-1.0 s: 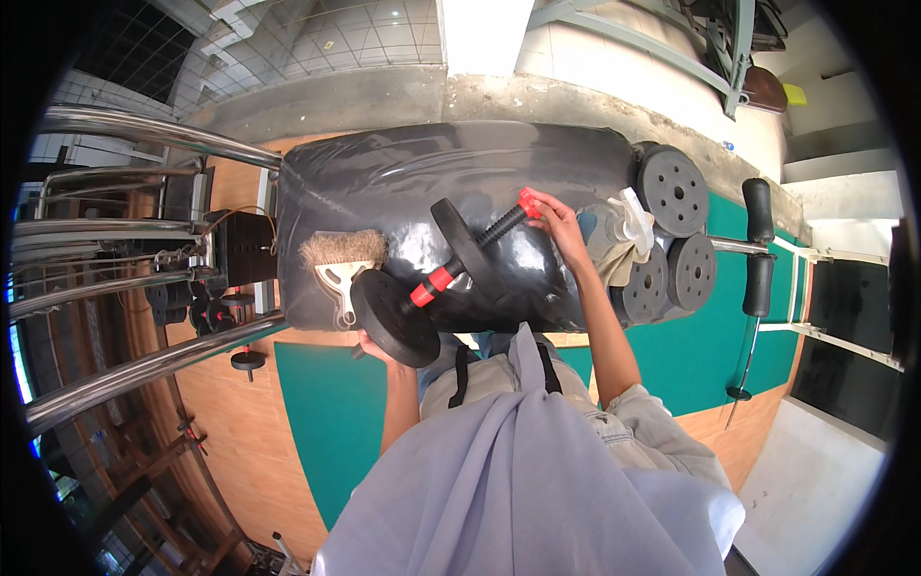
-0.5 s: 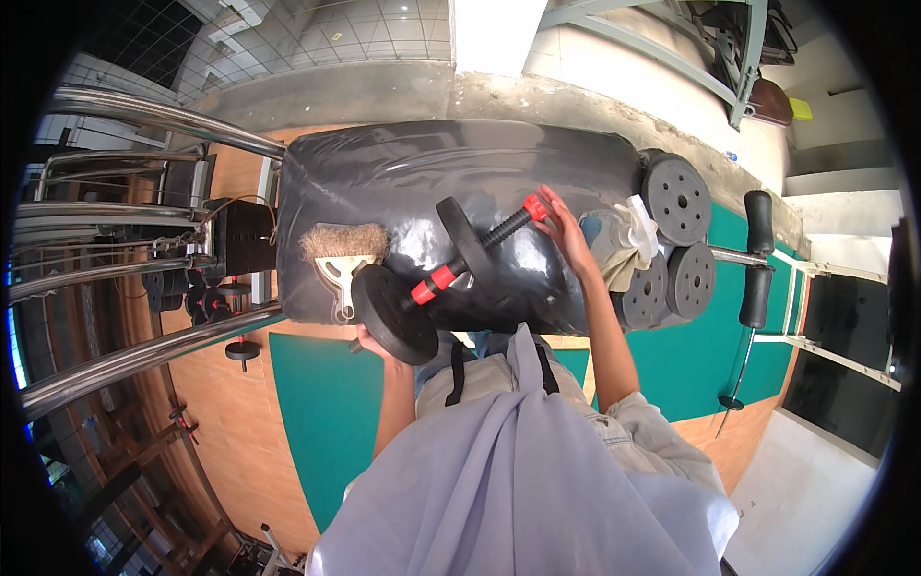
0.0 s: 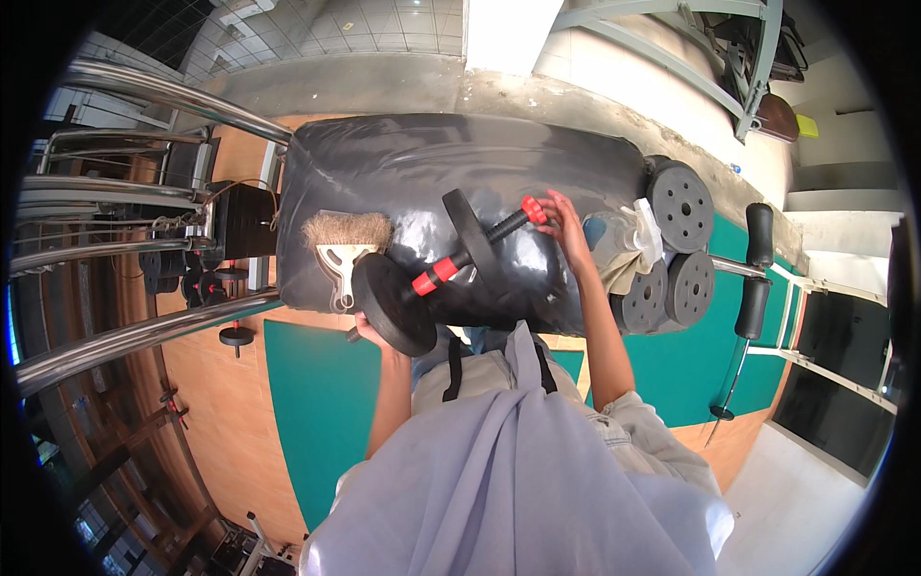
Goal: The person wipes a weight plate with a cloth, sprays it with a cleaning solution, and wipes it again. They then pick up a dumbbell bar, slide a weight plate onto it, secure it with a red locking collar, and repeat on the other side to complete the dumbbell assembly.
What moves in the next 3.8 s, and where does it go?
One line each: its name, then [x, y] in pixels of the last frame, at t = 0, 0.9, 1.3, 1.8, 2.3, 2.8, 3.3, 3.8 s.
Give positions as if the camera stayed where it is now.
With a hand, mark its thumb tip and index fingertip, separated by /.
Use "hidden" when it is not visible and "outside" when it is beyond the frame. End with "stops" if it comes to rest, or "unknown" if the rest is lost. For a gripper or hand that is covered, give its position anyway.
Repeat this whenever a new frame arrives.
red locking collar: [534, 210] [532, 205] [524, 211] [509, 219] [498, 227] [493, 229] hidden hidden
left hand: [359, 312]/[375, 279] [371, 295]/[380, 309] [371, 298]/[378, 312] [369, 299]/[377, 312] [365, 303]/[374, 292] [368, 301]/[376, 314] stops
right hand: [563, 195]/[549, 192] [548, 191]/[536, 191] [556, 194]/[552, 191] [546, 198]/[538, 191] [522, 206]/[519, 210] [511, 246]/[515, 226] [498, 236]/[484, 219] [504, 237]/[499, 227]

